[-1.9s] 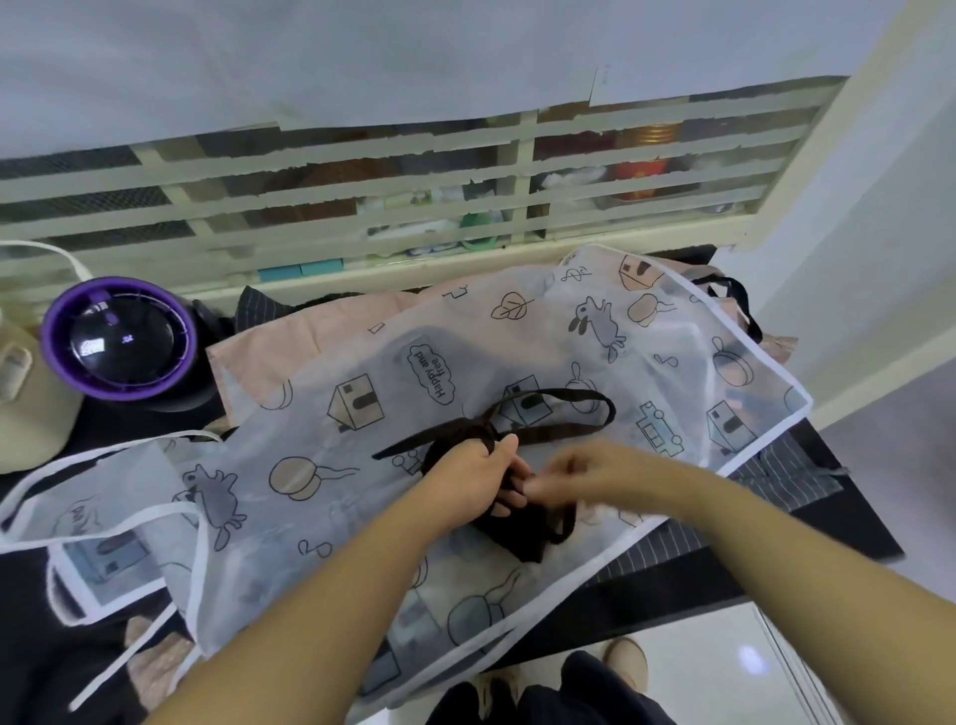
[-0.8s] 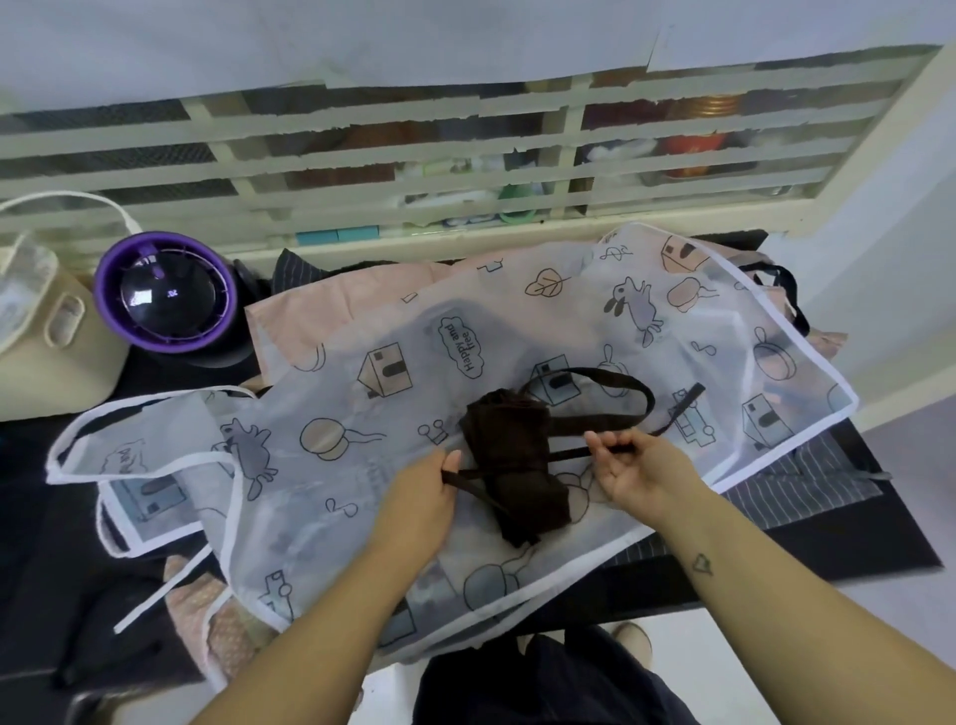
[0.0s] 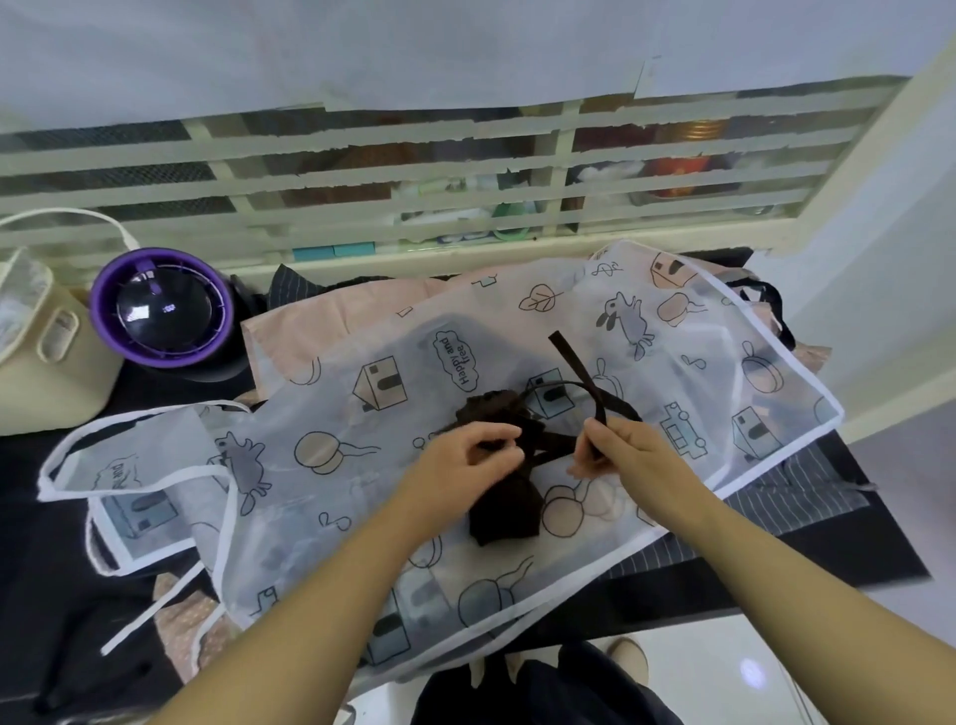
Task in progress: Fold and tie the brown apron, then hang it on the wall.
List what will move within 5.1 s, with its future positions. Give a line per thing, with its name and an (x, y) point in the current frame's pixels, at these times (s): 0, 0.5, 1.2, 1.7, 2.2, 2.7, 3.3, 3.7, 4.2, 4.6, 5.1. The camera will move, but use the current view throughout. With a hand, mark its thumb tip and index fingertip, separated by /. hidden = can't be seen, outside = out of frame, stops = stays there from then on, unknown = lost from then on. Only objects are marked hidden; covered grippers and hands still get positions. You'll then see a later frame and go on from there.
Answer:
brown apron: (505, 471) (506, 474) (509, 467) (510, 467) (515, 465) (508, 469) (510, 471) (529, 429) (531, 265) outside hidden
left hand: (516, 443)/(523, 431) (521, 435)/(526, 455) (500, 469)/(517, 476) (516, 472)/(512, 444) (523, 465)/(516, 435) (482, 454)/(462, 475) (517, 455)/(456, 410) (538, 447)/(531, 407) (471, 278)/(540, 199) (401, 104)/outside unknown
right hand: (584, 420)/(574, 461) (540, 443)/(511, 425) (523, 450)/(514, 431) (516, 462)/(507, 458) (519, 452)/(510, 459) (557, 455)/(549, 457) (583, 441)/(582, 463) (588, 364)/(566, 397) outside unknown

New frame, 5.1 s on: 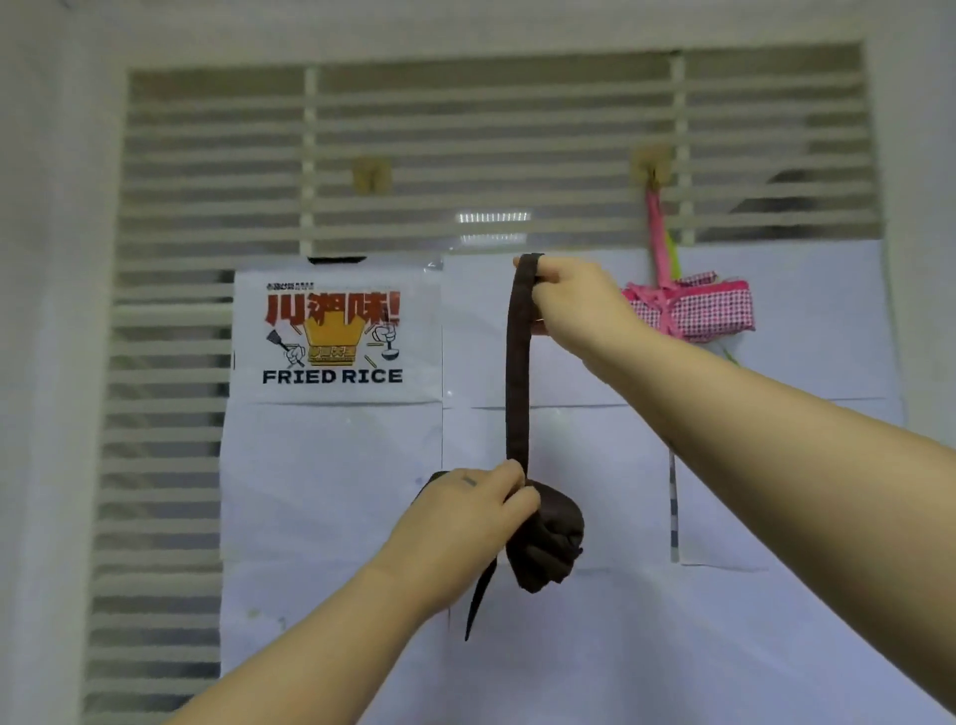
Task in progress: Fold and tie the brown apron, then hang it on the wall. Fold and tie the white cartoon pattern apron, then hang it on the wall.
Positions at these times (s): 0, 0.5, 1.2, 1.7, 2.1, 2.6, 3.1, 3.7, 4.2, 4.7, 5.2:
brown apron: (539, 528) (559, 408) (373, 291) (358, 345) (351, 360) (333, 352) (358, 376) stops
left hand: (457, 555)/(505, 525) (497, 435)/(553, 388) (353, 281)/(370, 258) (340, 333)/(356, 316) (342, 357)/(363, 339) (337, 426)/(349, 366) outside outside outside outside outside
right hand: (546, 296)/(512, 294) (542, 189)/(562, 175) (351, 144)/(366, 120) (340, 221)/(349, 217) (358, 372)/(346, 340) (379, 423)/(362, 361) outside outside outside outside unknown

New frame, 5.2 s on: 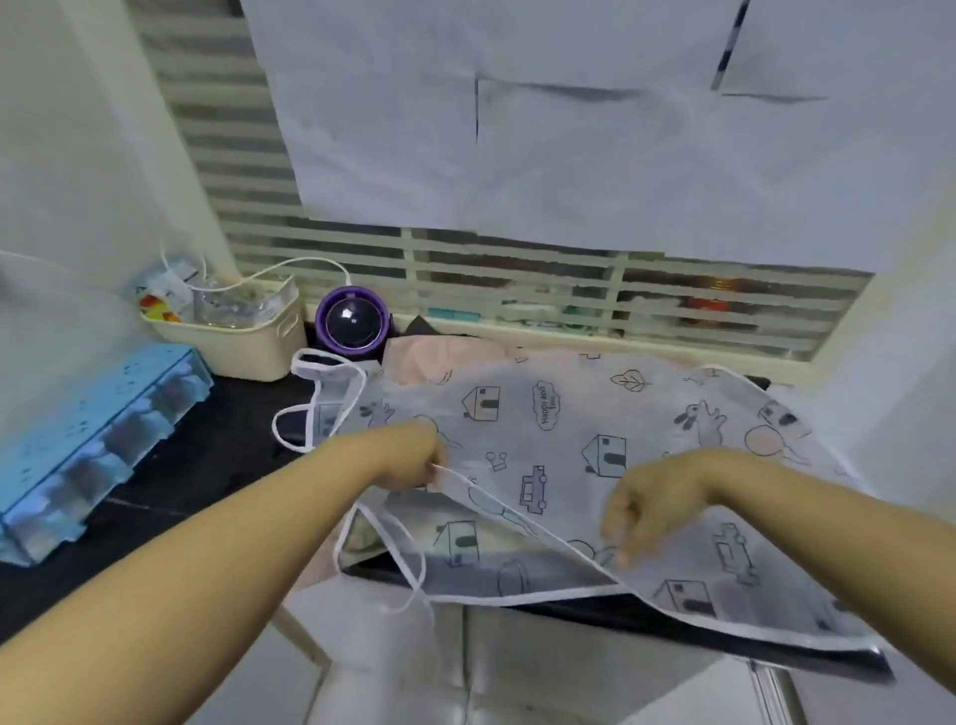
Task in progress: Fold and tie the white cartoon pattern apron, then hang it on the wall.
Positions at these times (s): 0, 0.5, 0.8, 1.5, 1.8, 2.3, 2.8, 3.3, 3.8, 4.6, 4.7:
white cartoon pattern apron: (575, 486) (493, 527) (443, 545) (736, 331) (838, 113) (535, 388) (512, 394) (459, 374) (454, 395) (478, 408) (497, 405)
left hand: (422, 472)/(423, 488) (261, 570)/(295, 559) (214, 558)/(258, 541) (510, 161)/(515, 126) outside (374, 302)/(372, 293) (340, 353)/(333, 346) (261, 374)/(268, 352) (264, 389)/(271, 369) (328, 343)/(328, 335) (348, 324)/(354, 313)
right hand: (616, 564)/(616, 551) (491, 400)/(502, 355) (465, 433)/(483, 434) (899, 145)/(933, 176) outside (534, 441)/(528, 432) (548, 385)/(563, 374) (488, 316)/(516, 298) (507, 369)/(567, 366) (560, 364)/(557, 358) (571, 346)/(571, 342)

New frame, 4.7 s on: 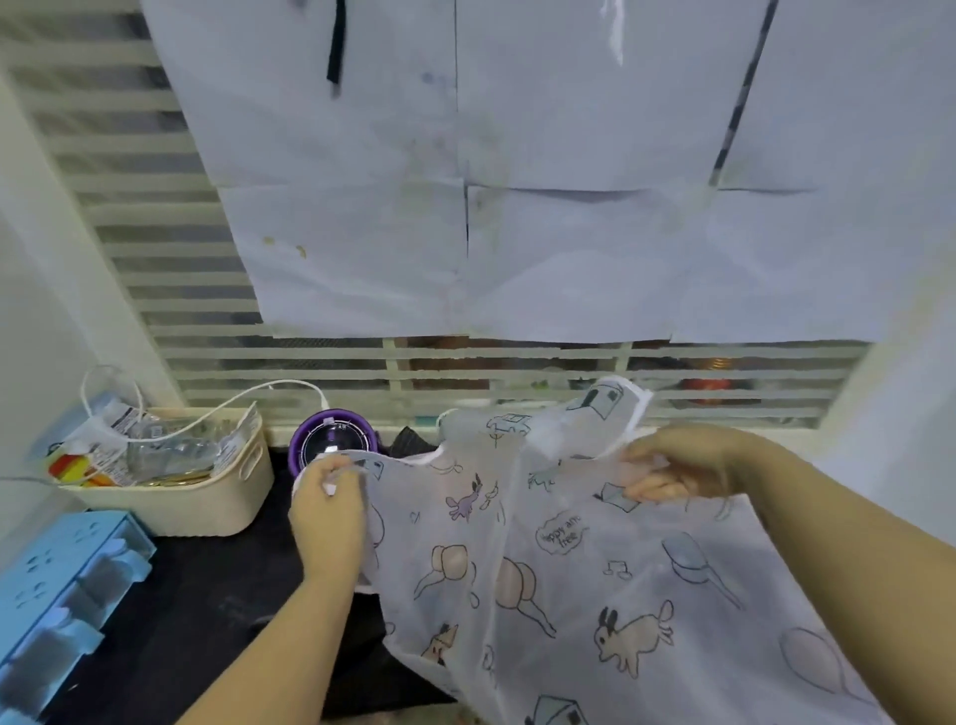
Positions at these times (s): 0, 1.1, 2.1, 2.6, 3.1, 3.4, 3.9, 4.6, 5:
white cartoon pattern apron: (568, 576) (727, 427) (606, 407) (700, 381) (728, 424) (771, 428) (765, 401) (713, 389) (689, 384)
left hand: (349, 468)/(354, 452) (365, 186)/(326, 156) outside outside (719, 307)/(670, 176) (652, 265)/(613, 223) (611, 271)/(519, 222) (501, 115)/(462, 127) (475, 157)/(442, 181)
right hand: (622, 464)/(616, 453) outside (666, 398)/(644, 379) (859, 321)/(926, 316) (925, 340)/outside outside outside outside outside

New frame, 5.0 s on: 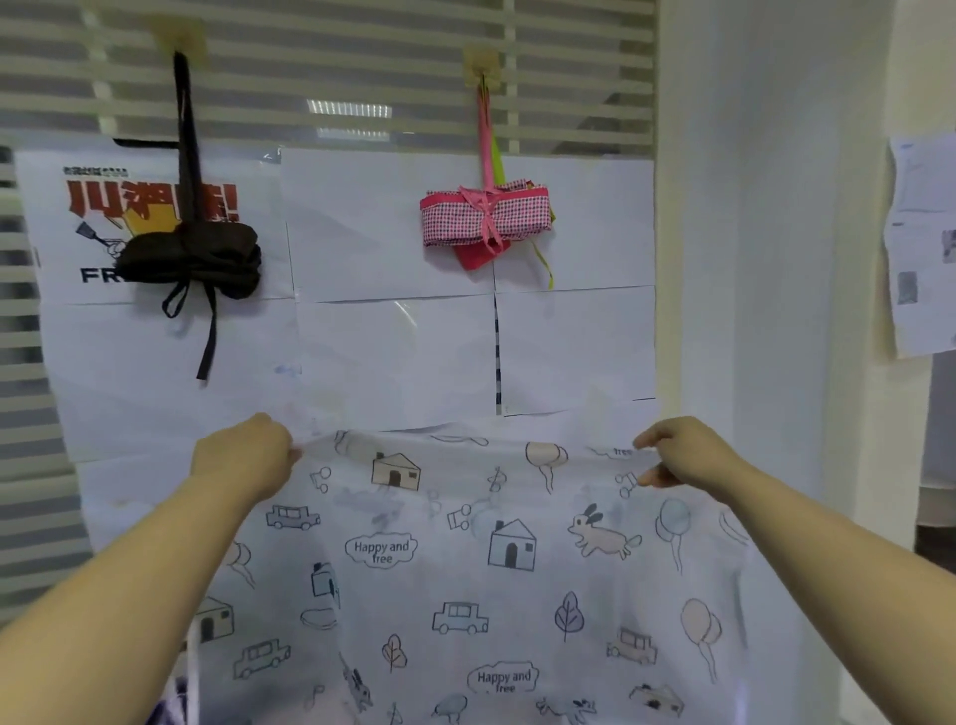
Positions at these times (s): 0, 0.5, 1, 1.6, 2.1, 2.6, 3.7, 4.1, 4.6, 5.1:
white cartoon pattern apron: (471, 583) (389, 612) (378, 609) (500, 549) outside outside outside outside outside outside
left hand: (298, 437)/(276, 454) (302, 447)/(290, 465) (279, 449)/(275, 454) (230, 619)/(272, 580) outside outside outside (411, 651)/(415, 654) (408, 639)/(414, 641) outside
right hand: (673, 453)/(640, 447) (561, 552)/(550, 521) (538, 541)/(540, 556) (666, 575)/(643, 534) outside outside outside/(575, 709) (543, 595)/(536, 592) (517, 625)/(512, 598) (518, 692)/(519, 659)

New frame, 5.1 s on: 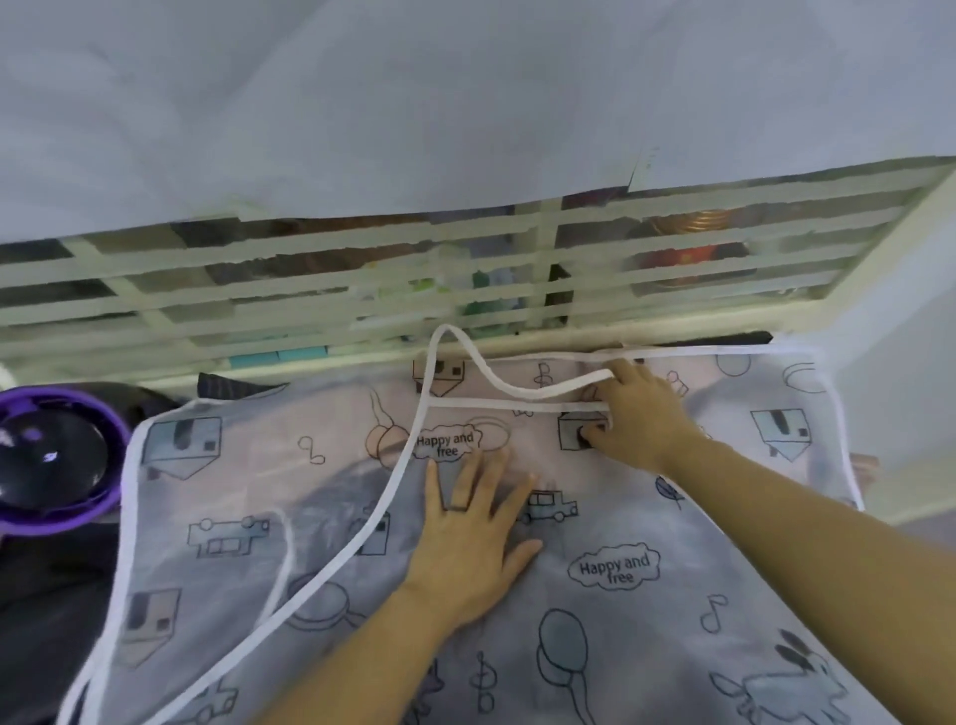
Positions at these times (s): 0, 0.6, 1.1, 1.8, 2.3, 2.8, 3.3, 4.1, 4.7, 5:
white cartoon pattern apron: (493, 576) (498, 652) (535, 689) (556, 702) (576, 723) (547, 683) (543, 691) outside outside outside
left hand: (530, 539)/(521, 481) (502, 580)/(504, 511) (649, 687)/(586, 579) (620, 685)/(566, 620) (622, 706)/(567, 614) outside/(607, 651) outside/(610, 690) outside outside outside
right hand: (581, 423)/(586, 379) (686, 343)/(678, 332) outside outside outside outside outside outside outside outside

